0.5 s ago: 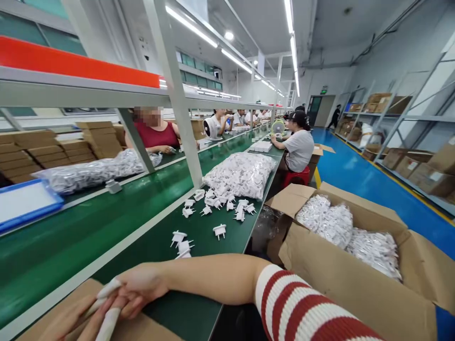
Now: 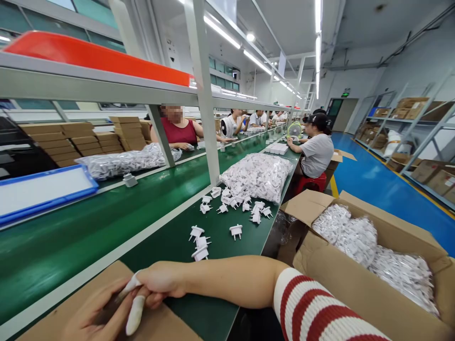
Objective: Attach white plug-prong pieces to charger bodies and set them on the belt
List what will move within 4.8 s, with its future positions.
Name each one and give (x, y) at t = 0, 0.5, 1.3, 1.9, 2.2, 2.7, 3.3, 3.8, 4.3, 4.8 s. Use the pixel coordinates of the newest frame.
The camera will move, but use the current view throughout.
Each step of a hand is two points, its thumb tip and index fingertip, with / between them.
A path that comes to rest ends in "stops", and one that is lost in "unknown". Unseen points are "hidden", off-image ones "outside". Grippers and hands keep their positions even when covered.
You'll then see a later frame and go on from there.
left hand: (129, 297)/(138, 281) (131, 304)/(147, 282) (137, 304)/(153, 284) stops
right hand: (126, 292)/(134, 292) (129, 314)/(132, 318) (145, 295)/(140, 306) (144, 295)/(140, 306) stops

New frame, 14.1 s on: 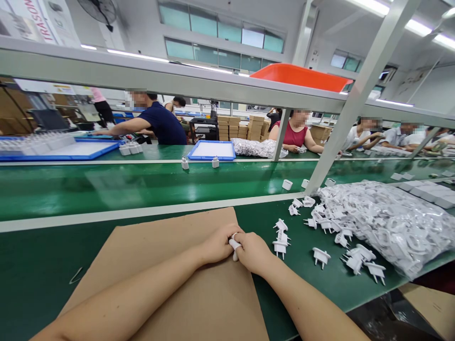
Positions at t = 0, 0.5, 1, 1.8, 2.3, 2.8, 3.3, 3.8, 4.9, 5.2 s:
white charger body: (287, 185) (287, 185) (287, 185) (287, 185) (287, 185) (287, 185) (243, 191) (212, 245) (198, 243) (209, 243)
white plug-prong piece: (281, 225) (281, 225) (281, 225) (281, 225) (269, 219) (262, 211) (261, 209) (243, 224) (219, 233) (222, 232)
left hand: (231, 247)/(243, 241) (231, 247)/(243, 242) (230, 247)/(243, 241) (234, 246)/(242, 242) (242, 239)/(244, 238) (240, 204)/(239, 197) (246, 194)/(243, 188) (237, 245)/(230, 229) (231, 241)/(225, 238) (233, 240)/(228, 235)
right hand: (239, 248)/(233, 253) (238, 247)/(233, 251) (239, 247)/(233, 252) (239, 245)/(235, 249) (273, 231)/(267, 219) (257, 210)/(262, 205) (259, 210)/(261, 205) (240, 222)/(242, 214) (236, 233)/(226, 234) (237, 235)/(228, 233)

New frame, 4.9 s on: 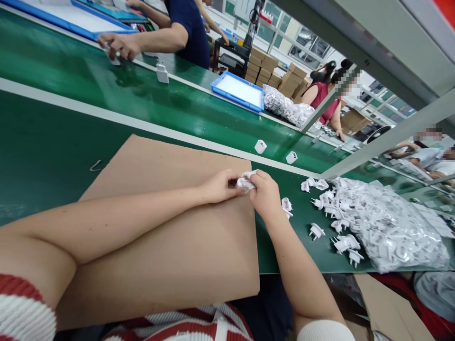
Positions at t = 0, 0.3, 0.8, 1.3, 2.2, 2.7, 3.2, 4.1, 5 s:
white charger body: (240, 184) (252, 206) (236, 133) (37, 49) stops
white charger body: (260, 146) (260, 146) (260, 146) (260, 146) (248, 190) (235, 187) (233, 186) (233, 181) (236, 182)
white plug-prong piece: (245, 181) (254, 193) (236, 126) (23, 31) stops
white plug-prong piece: (287, 212) (287, 212) (286, 214) (279, 187) (271, 192) (269, 188) (260, 203) (244, 183) (244, 180)
left hand: (248, 192)/(241, 187) (250, 192)/(244, 186) (231, 141)/(227, 135) (234, 143)/(243, 123) (247, 195)/(245, 184) (247, 191)/(241, 189) stops
right hand: (254, 187)/(244, 184) (254, 189)/(246, 184) (289, 220)/(292, 206) (276, 187)/(281, 179) (270, 190)/(268, 182) (269, 181)/(269, 183) (265, 203)/(266, 185) (256, 185)/(249, 186) (257, 188)/(249, 188)

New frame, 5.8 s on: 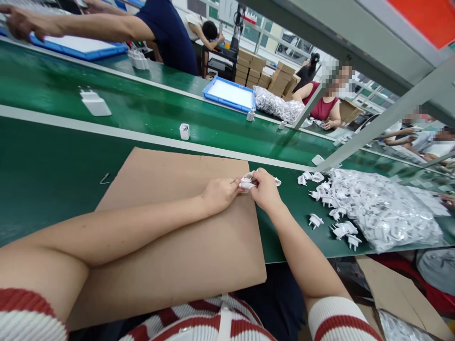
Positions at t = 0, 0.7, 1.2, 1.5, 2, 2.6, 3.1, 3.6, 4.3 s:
white charger body: (244, 185) (251, 174) (216, 126) (205, 127) stops
white charger body: (185, 132) (185, 132) (185, 132) (162, 116) (249, 186) (244, 183) (242, 182) (245, 185) (241, 135)
white plug-prong piece: (247, 181) (252, 169) (216, 119) (206, 119) stops
white plug-prong piece: (277, 182) (273, 180) (267, 178) (263, 181) (266, 179) (249, 183) (247, 182) (248, 183) (221, 130)
white plug-prong piece: hidden hidden (303, 180) (303, 180) (303, 180) (303, 180) (303, 180) (303, 180) (289, 176)
left hand: (243, 188)/(242, 180) (241, 173)/(242, 168) (205, 129)/(198, 120) (164, 125)/(149, 116) (245, 189)/(249, 181) (250, 191)/(246, 186) (251, 191)/(245, 186) (250, 191)/(246, 185) (223, 140)/(219, 132)
right hand: (255, 186)/(249, 184) (269, 180)/(271, 171) (264, 178)/(267, 176) (258, 181)/(260, 177) (262, 178)/(263, 170) (252, 186)/(243, 182) (251, 182)/(244, 180) (253, 188)/(244, 183) (287, 179)/(288, 171)

